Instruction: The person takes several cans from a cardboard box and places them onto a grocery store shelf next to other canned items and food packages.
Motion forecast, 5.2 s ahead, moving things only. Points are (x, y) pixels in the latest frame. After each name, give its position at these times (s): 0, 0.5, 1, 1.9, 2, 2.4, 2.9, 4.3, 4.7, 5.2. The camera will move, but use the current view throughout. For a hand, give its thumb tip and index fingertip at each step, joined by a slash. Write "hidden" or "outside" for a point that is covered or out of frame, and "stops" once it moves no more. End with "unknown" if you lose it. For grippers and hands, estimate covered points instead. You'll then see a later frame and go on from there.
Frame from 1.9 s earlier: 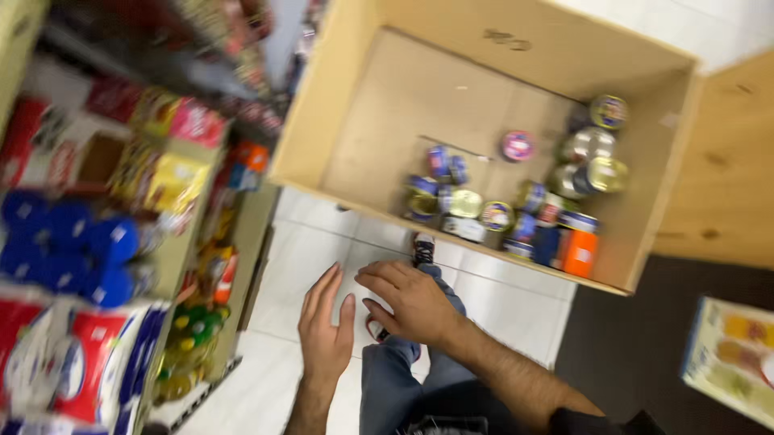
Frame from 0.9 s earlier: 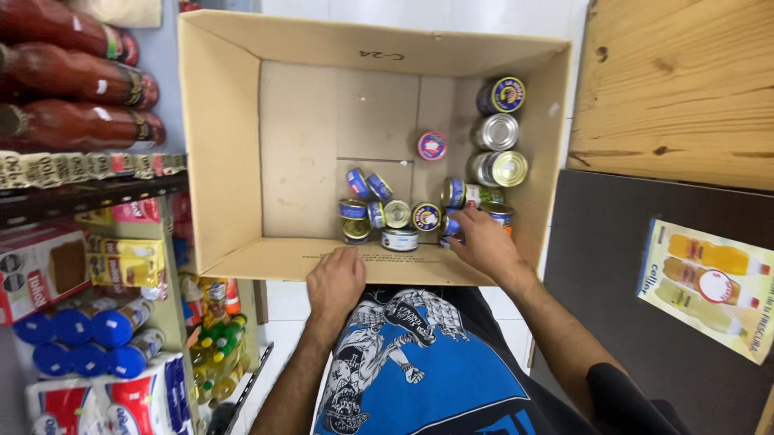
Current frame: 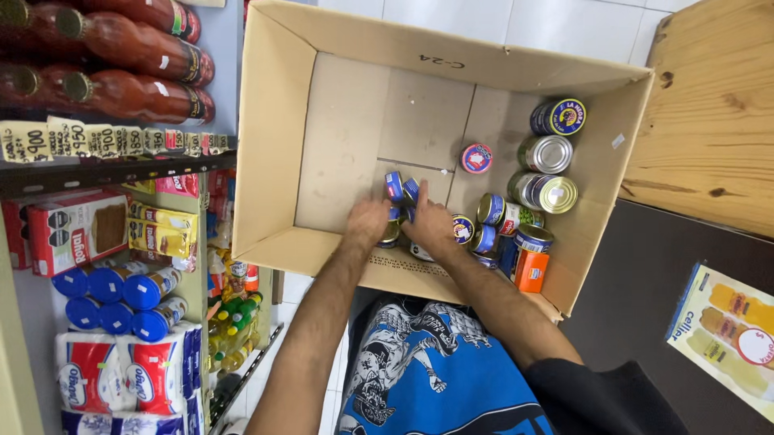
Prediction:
blue La Negra can with yellow rim: (391, 214) (395, 228) (369, 234) (392, 256) (389, 252) (368, 239) (359, 240) (365, 248) (327, 262) (326, 266)
blue La Negra can with yellow rim: (410, 215) (417, 217) (404, 216) (389, 230) (387, 232) (381, 238) (376, 233) hidden (337, 246) (338, 248)
blue La Negra can with yellow rim: (411, 191) (411, 191) (411, 191) (411, 191) (411, 191) (413, 193) (411, 206) hidden (349, 232) (352, 232)
left hand: (383, 213)/(384, 211) (397, 233)/(392, 213) (356, 223)/(367, 212) (390, 251)/(380, 225) (403, 270)/(378, 224) (388, 256)/(358, 221) (386, 252)/(350, 220) (363, 256)/(345, 223) (322, 269)/(323, 223) (327, 255)/(326, 237)
right hand: (401, 223)/(424, 184) (423, 226)/(423, 201) (417, 231)/(414, 204) (400, 267)/(395, 218) (399, 261)/(396, 214) (402, 212)/(416, 183) (419, 224)/(414, 198) (392, 229)/(379, 198) (391, 250)/(371, 232) (396, 253)/(389, 206)

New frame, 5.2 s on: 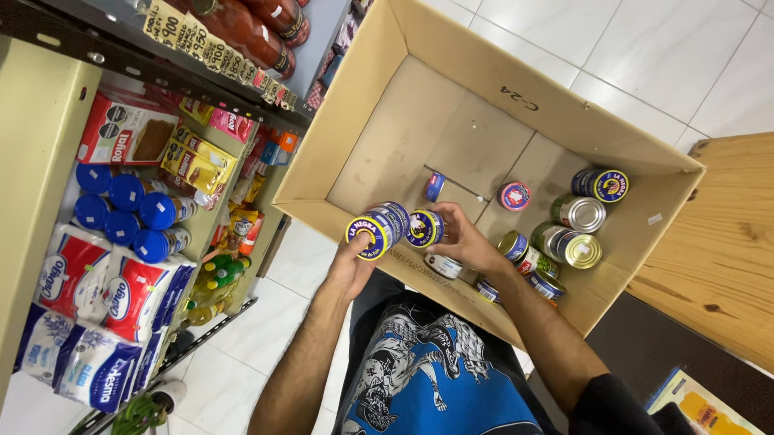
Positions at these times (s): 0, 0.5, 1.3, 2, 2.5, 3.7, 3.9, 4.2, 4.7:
blue La Negra can with yellow rim: (369, 236) (397, 247) (387, 257) (378, 268) (381, 278) (302, 397) outside outside outside
blue La Negra can with yellow rim: (383, 225) (411, 238) (402, 249) (396, 260) (397, 266) (313, 378) (296, 419) outside outside
blue La Negra can with yellow rim: (395, 217) (425, 231) (415, 243) (411, 254) (413, 257) (315, 368) (296, 412) outside outside
blue La Negra can with yellow rim: (423, 228) (435, 226) (426, 238) (426, 246) (428, 243) (369, 302) (343, 342) (317, 396) (324, 387)
blue can with pink lid: (434, 186) (434, 186) (433, 188) (431, 223) (438, 225) (366, 279) (336, 321) (314, 377) (317, 369)
left hand: (376, 226)/(377, 210) (402, 241)/(412, 211) (388, 254)/(407, 226) (371, 268)/(400, 227) (372, 282)/(395, 234) (297, 413)/(309, 331) outside/(290, 371) outside/(283, 422) outside/(275, 428)
right hand: (425, 252)/(432, 208) (426, 257)/(428, 210) (422, 202)/(428, 177) (439, 260)/(429, 226) (430, 269)/(432, 244) (381, 319)/(377, 300) (356, 361)/(349, 341) (332, 415)/(323, 397) (331, 400)/(320, 378)

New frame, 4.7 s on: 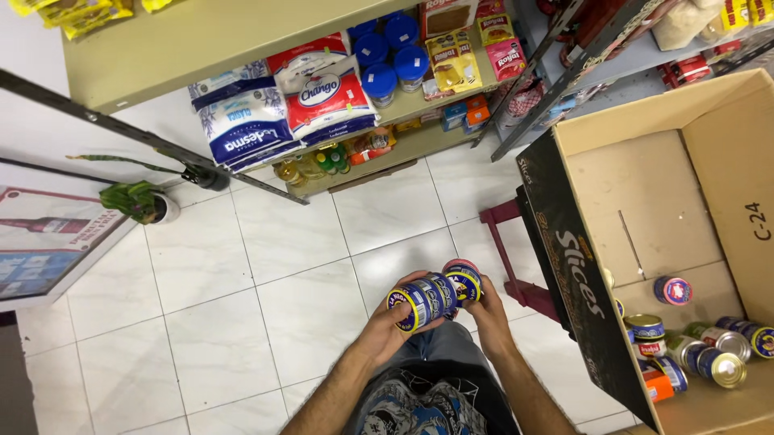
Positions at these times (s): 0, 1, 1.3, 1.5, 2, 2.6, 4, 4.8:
blue La Negra can with yellow rim: (406, 308) (422, 171) (422, 153) (423, 143) (423, 139) (418, 143) (401, 143) (400, 141)
blue La Negra can with yellow rim: (426, 301) (429, 183) (429, 161) (429, 147) (426, 145) (424, 142) (414, 138) (414, 138)
blue La Negra can with yellow rim: (443, 294) (439, 179) (436, 161) (434, 149) (437, 128) (437, 128) (437, 128) (428, 127)
blue La Negra can with yellow rim: (462, 286) (450, 174) (444, 161) (443, 156) (443, 151) (445, 164) (439, 175) (444, 175)
left hand: (408, 308)/(426, 277) (432, 190)/(427, 172) (433, 163)/(428, 152) (433, 146)/(424, 140) (432, 145)/(418, 134) (422, 149)/(412, 137) (408, 154)/(408, 144) (430, 134)/(432, 132)
right hand: (464, 300)/(460, 278) (446, 190)/(450, 185) (441, 169)/(443, 167) (442, 162)/(446, 160) (441, 154)/(446, 155) (445, 168)/(447, 168) (437, 179)/(441, 179) (443, 179)/(446, 179)

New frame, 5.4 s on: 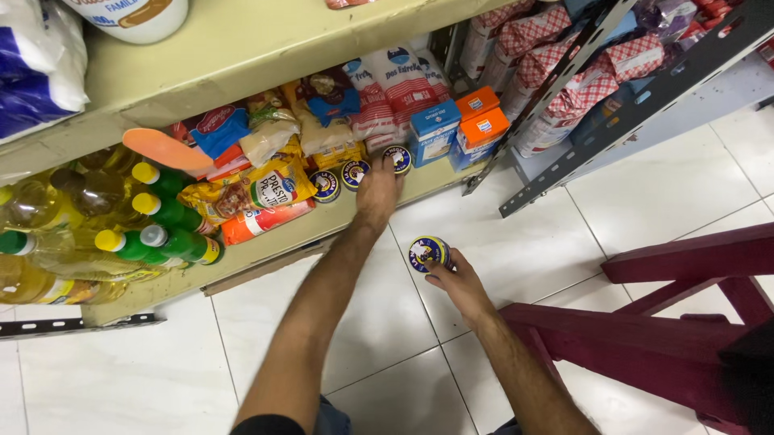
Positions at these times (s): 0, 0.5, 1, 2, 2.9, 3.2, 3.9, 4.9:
blue La Negra can with yellow rim: (427, 254) (415, 247) (337, 210) (332, 207) hidden hidden hidden hidden
blue can with pink lid: hidden hidden (414, 252) (403, 242) (336, 201) stops
yellow Presto Pronta bag: (250, 191) (250, 191) (250, 191) (250, 191) (250, 191) (250, 191) (259, 193) (368, 276)
left hand: (402, 178)/(391, 162) (419, 270)/(422, 226) (347, 224)/(333, 196) (405, 262)/(410, 222) (342, 219)/(331, 196) (333, 222)/(322, 196) (237, 197)/(240, 190) (372, 306)/(361, 297)
right hand: (423, 259)/(430, 259) (420, 249)/(424, 257) (413, 270)/(411, 252) (411, 265)/(434, 224) (408, 276)/(408, 252) (407, 282)/(405, 259) (404, 286)/(401, 268) (368, 289)/(384, 237)

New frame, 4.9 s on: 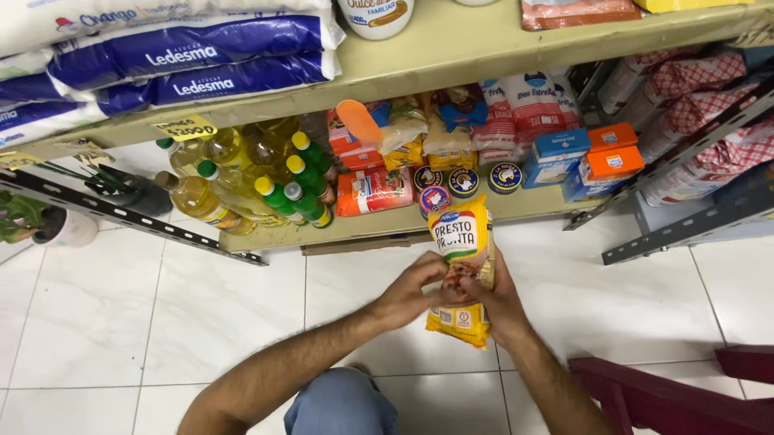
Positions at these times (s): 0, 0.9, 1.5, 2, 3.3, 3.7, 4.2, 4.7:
yellow Presto Pronta bag: (460, 268) (450, 135) (450, 115) (432, 118) hidden hidden hidden hidden
left hand: (460, 294)/(450, 284) (450, 87)/(441, 97) (454, 124)/(450, 98) (379, 203)/(388, 188) (473, 282)/(475, 251) (580, 417)/(571, 333) unknown
right hand: (458, 279)/(482, 238) (497, 272)/(501, 255) (474, 283)/(473, 267) (471, 295)/(467, 278) (452, 297)/(455, 280) (512, 378)/(511, 333) unknown

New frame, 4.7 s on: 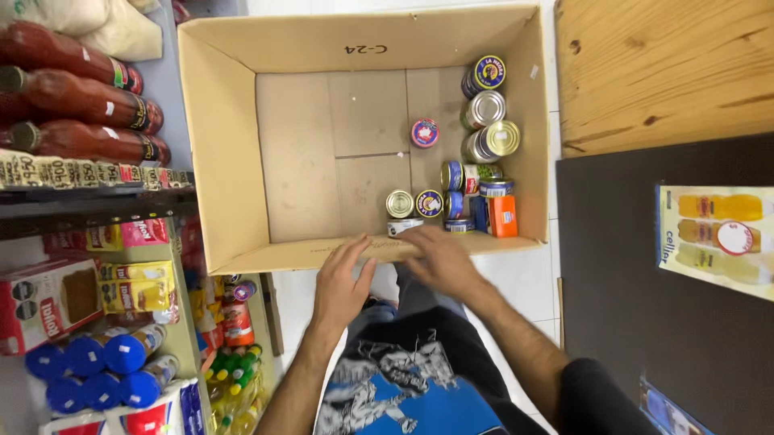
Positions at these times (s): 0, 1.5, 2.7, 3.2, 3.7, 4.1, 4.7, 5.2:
blue can with gold end: (400, 204) (389, 184) (381, 205) (374, 213) (393, 197) (392, 202) (376, 224) (379, 224)
blue La Negra can with yellow rim: (428, 203) (423, 190) (396, 202) (391, 209) (408, 196) (413, 198) (391, 219) (392, 217)
blue can with gold end: (451, 175) (451, 175) (451, 175) (448, 181) (421, 201) (428, 199) (403, 216) (403, 212)
blue can with pink lid: (453, 204) (453, 204) (453, 204) (453, 204) (453, 205) (453, 206) (453, 207) (426, 189)
left hand: (375, 257)/(371, 238) (404, 196)/(383, 184) (411, 210)/(374, 186) (404, 213)/(366, 193) (420, 199)/(378, 167) (410, 211)/(387, 172) (382, 212)/(384, 198) (383, 214)/(384, 198)
right hand: (406, 261)/(397, 239) (429, 212)/(420, 175) (432, 213)/(420, 173) (441, 175)/(443, 173) (422, 227)/(408, 172) (423, 230)/(415, 174) (463, 204)/(441, 186) (433, 194)/(433, 183)

